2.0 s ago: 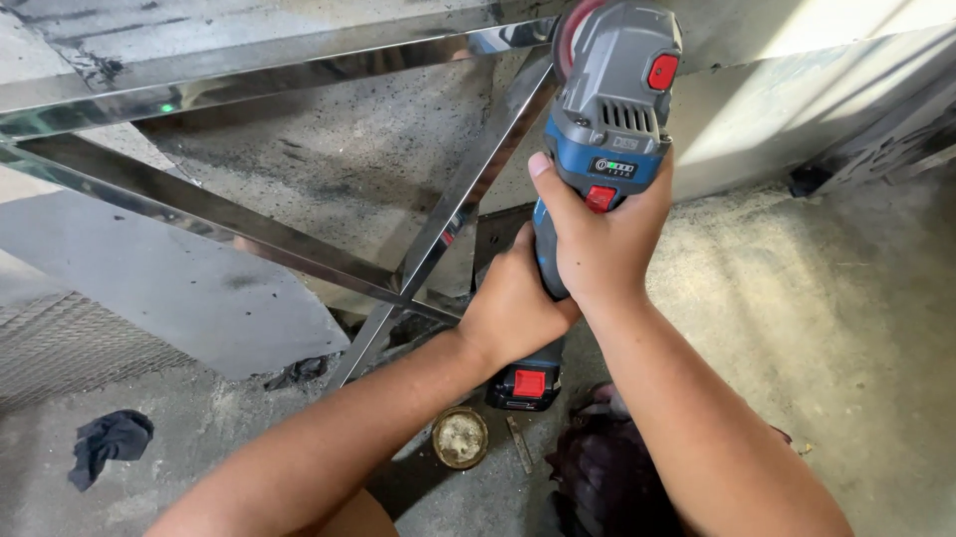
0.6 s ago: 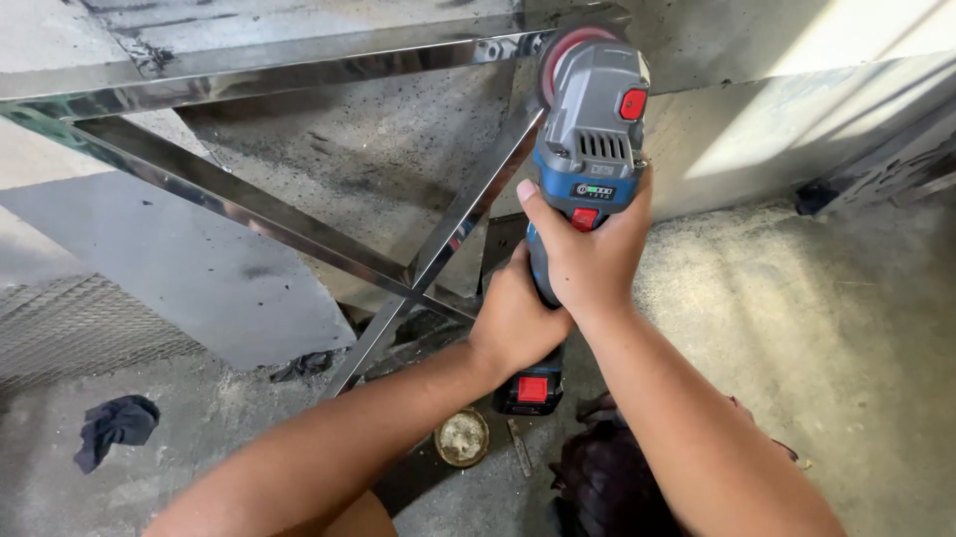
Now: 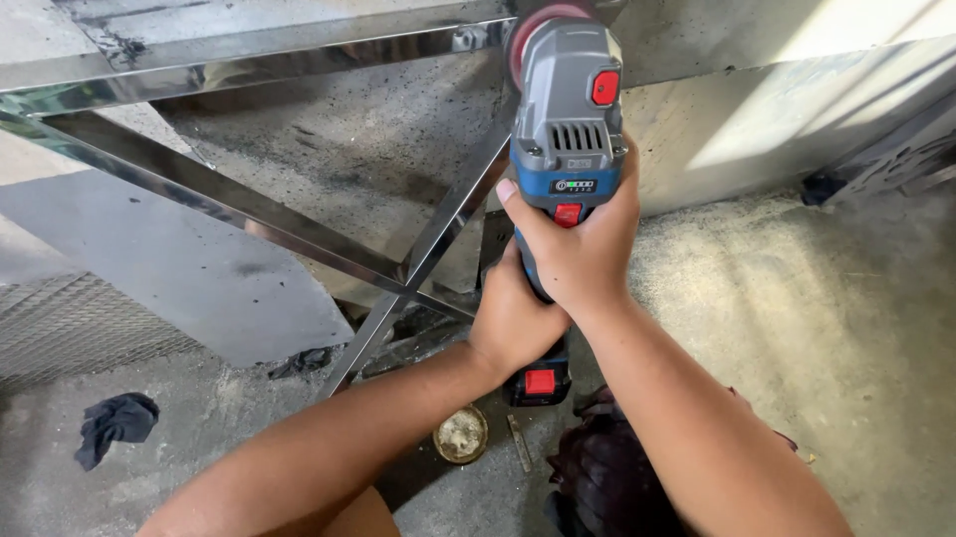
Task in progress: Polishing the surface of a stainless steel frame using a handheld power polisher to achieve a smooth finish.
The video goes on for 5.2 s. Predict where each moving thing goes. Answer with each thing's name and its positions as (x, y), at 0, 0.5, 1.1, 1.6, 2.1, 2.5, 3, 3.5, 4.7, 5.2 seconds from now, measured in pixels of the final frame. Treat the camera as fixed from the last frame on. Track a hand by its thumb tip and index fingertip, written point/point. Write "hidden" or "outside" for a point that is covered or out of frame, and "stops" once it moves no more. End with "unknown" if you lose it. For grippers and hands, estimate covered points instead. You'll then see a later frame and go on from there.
blue and grey cordless polisher: (565, 215) (557, 214) (562, 210) (555, 218) (549, 211) (548, 202) (563, 207) (563, 210) stops
left hand: (591, 276)/(549, 243) (587, 273)/(545, 238) (597, 275)/(551, 240) (587, 287)/(533, 239) (563, 289)/(521, 236) (569, 285)/(530, 245) (575, 294)/(538, 235) (570, 295)/(535, 236) (573, 290)/(536, 235) (569, 289)/(540, 247)
right hand: (508, 184)/(587, 124) (498, 188)/(572, 125) (505, 188)/(571, 123) (499, 186)/(569, 135) (492, 177)/(569, 131) (498, 192)/(546, 115) (512, 182)/(599, 106) (516, 180)/(600, 112) (507, 183)/(584, 117) (506, 188)/(585, 119)

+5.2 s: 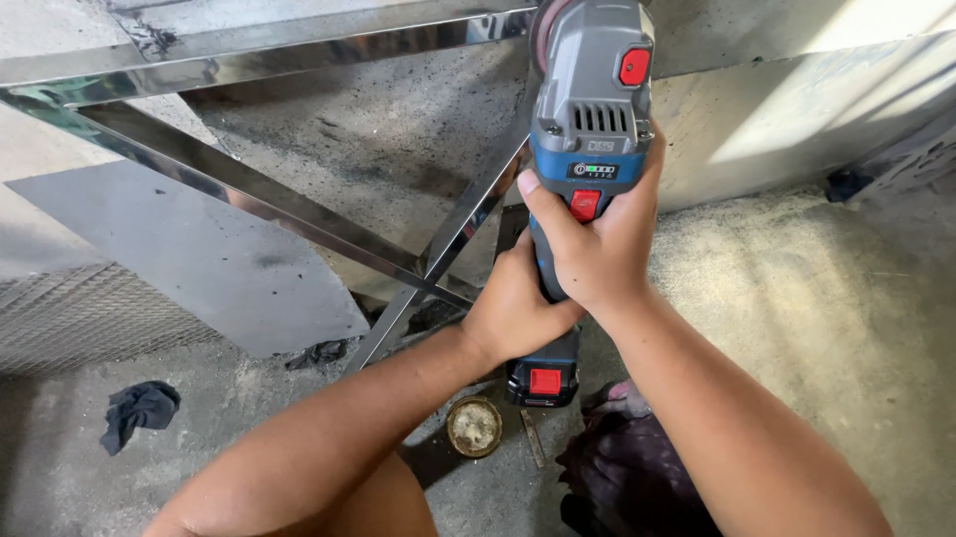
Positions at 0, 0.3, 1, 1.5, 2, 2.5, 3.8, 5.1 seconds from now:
blue and grey cordless polisher: (581, 204) (571, 203) (561, 214) (564, 217) (565, 218) (558, 221) (567, 205) (565, 220)
left hand: (593, 282)/(562, 239) (590, 282)/(557, 242) (583, 284)/(553, 246) (582, 286)/(554, 248) (580, 288)/(552, 251) (581, 290)/(552, 251) (581, 286)/(541, 231) (585, 290)/(552, 250)
right hand: (531, 179)/(615, 108) (516, 179)/(600, 99) (507, 189)/(591, 107) (512, 189)/(600, 112) (510, 191)/(598, 116) (505, 194)/(588, 114) (515, 177)/(592, 106) (513, 193)/(595, 120)

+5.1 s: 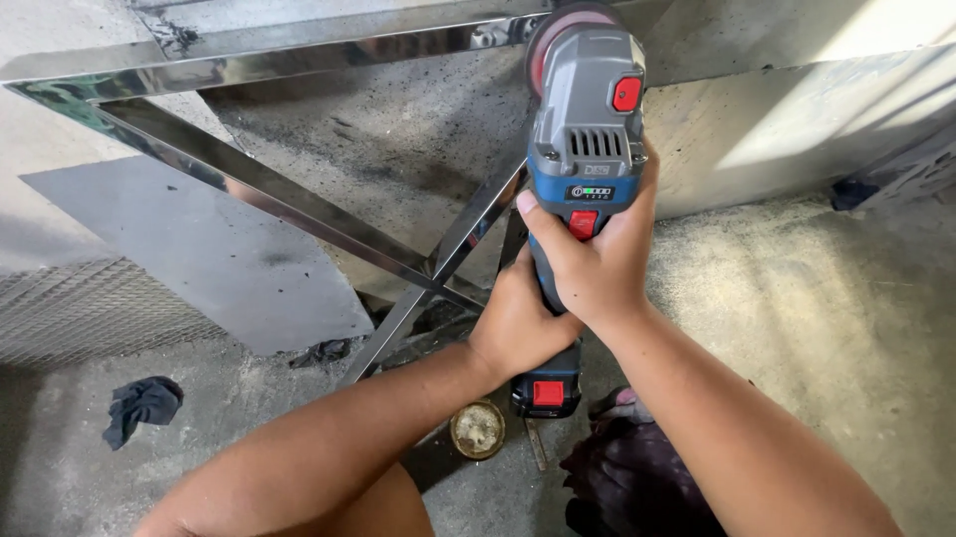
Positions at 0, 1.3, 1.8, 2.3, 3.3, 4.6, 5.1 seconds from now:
blue and grey cordless polisher: (578, 224) (566, 229) (580, 231) (559, 237) (589, 231) (614, 206) (620, 198)
left hand: (596, 293)/(563, 253) (598, 293)/(560, 257) (598, 300)/(563, 261) (594, 299)/(556, 267) (598, 301)/(563, 253) (599, 291)/(570, 237) (607, 284)/(572, 228)
right hand: (527, 196)/(612, 124) (513, 208)/(588, 124) (529, 207)/(608, 135) (507, 219)/(580, 137) (546, 205)/(619, 144) (578, 167)/(648, 139) (575, 161)/(650, 124)

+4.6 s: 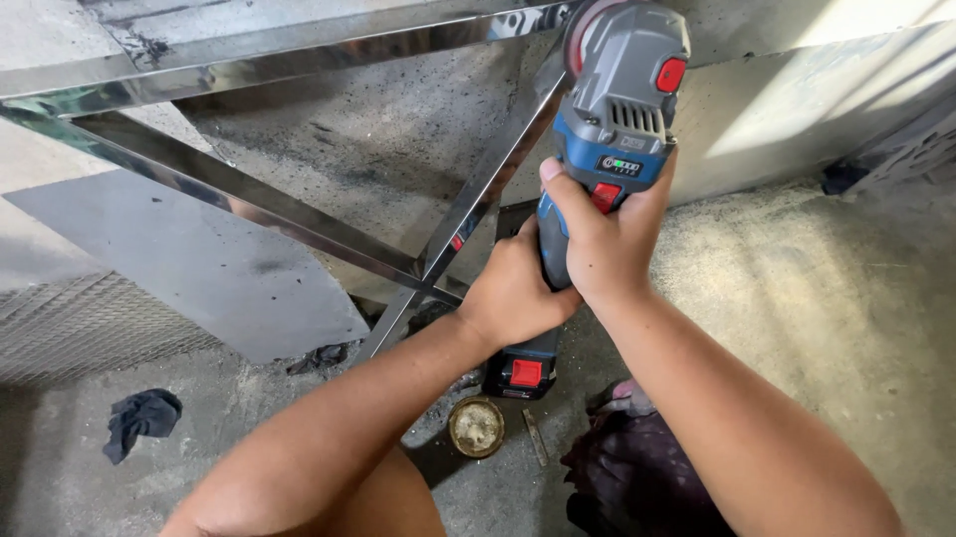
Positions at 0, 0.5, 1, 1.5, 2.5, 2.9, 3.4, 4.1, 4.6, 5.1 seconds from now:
blue and grey cordless polisher: (596, 198) (601, 190) (608, 185) (605, 188) (592, 191) (562, 203) (546, 216) (560, 210) stops
left hand: (585, 284)/(556, 231) (593, 277)/(558, 222) (595, 271)/(559, 217) (594, 277)/(551, 222) (588, 280)/(542, 224) (581, 275)/(536, 228) (580, 278)/(543, 247) (582, 277)/(545, 243) (576, 283)/(549, 240) (575, 289)/(552, 233)
right hand: (557, 161)/(625, 130) (554, 154)/(626, 114) (560, 151)/(625, 117) (552, 153)/(615, 122) (540, 160)/(603, 120) (505, 179)/(569, 115) (490, 197)/(559, 114) (505, 186)/(577, 111) (497, 192)/(561, 115) (503, 189)/(572, 112)

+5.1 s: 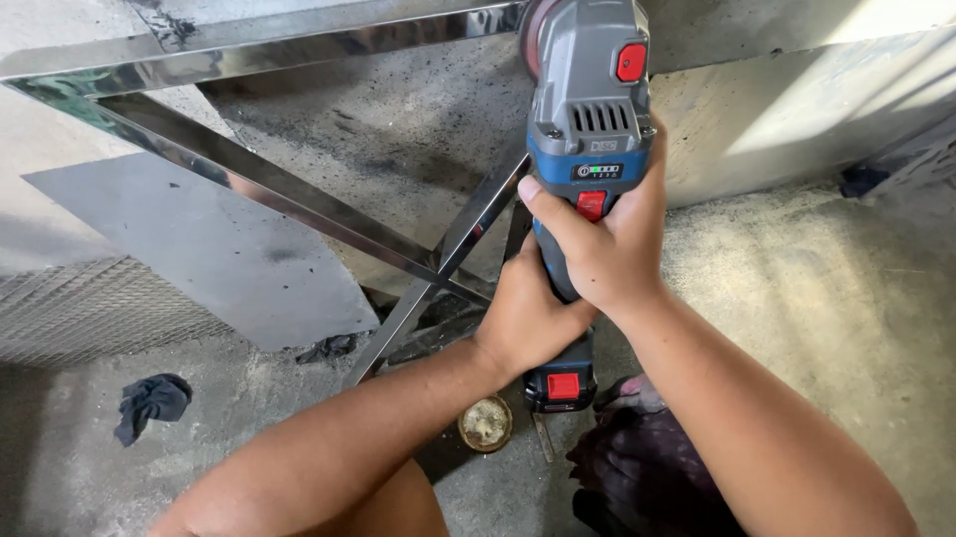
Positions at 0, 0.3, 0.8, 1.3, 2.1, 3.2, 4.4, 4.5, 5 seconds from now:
blue and grey cordless polisher: (586, 206) (574, 216) (576, 214) (568, 229) (570, 232) (572, 228) (568, 229) (573, 228) (594, 217)
left hand: (597, 290)/(573, 232) (592, 292)/(571, 238) (596, 290)/(573, 236) (590, 299)/(571, 245) (591, 307)/(575, 251) (591, 302)/(569, 248) (583, 305)/(565, 252) (584, 305)/(565, 252) (596, 297)/(554, 241)
right hand: (530, 186)/(604, 109) (518, 198)/(591, 116) (521, 196)/(594, 113) (516, 214)/(589, 126) (521, 214)/(600, 127) (519, 208)/(592, 130) (520, 211)/(593, 132) (524, 208)/(597, 135) (552, 186)/(620, 145)

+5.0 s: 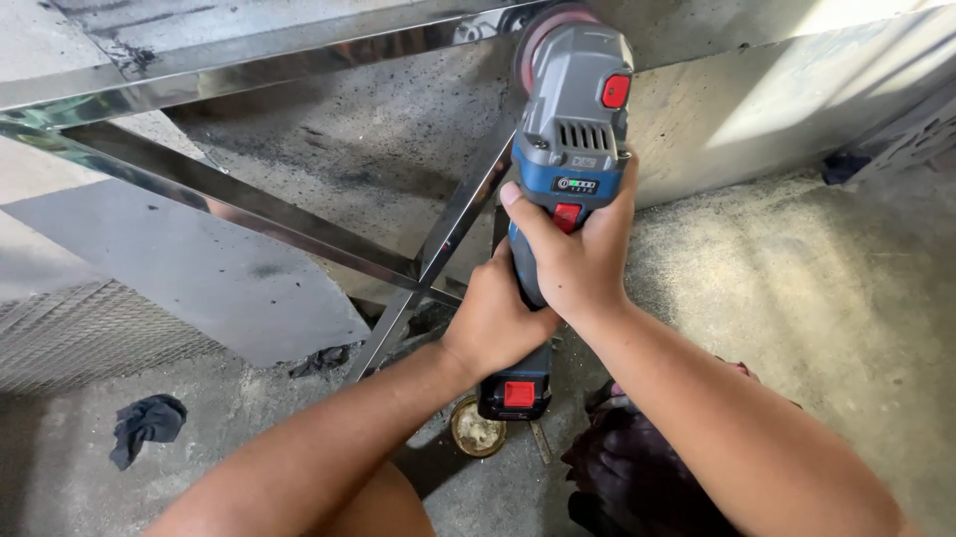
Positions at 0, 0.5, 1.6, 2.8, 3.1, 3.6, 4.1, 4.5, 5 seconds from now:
blue and grey cordless polisher: (560, 218) (568, 212) (555, 222) (536, 232) (549, 223) (566, 215) (574, 203) (608, 188) (617, 183)
left hand: (568, 296)/(527, 242) (563, 300)/(522, 235) (568, 293)/(523, 239) (574, 292)/(536, 261) (570, 288)/(536, 255) (571, 286)/(536, 244) (586, 281)/(537, 227) (612, 272)/(560, 216) (637, 260)/(599, 227)
right hand: (514, 190)/(577, 146) (521, 182)/(579, 151) (507, 197)/(574, 146) (479, 216)/(555, 129) (497, 200)/(575, 131) (513, 190)/(580, 140) (527, 179)/(599, 132) (564, 156)/(636, 122) (567, 161)/(638, 98)

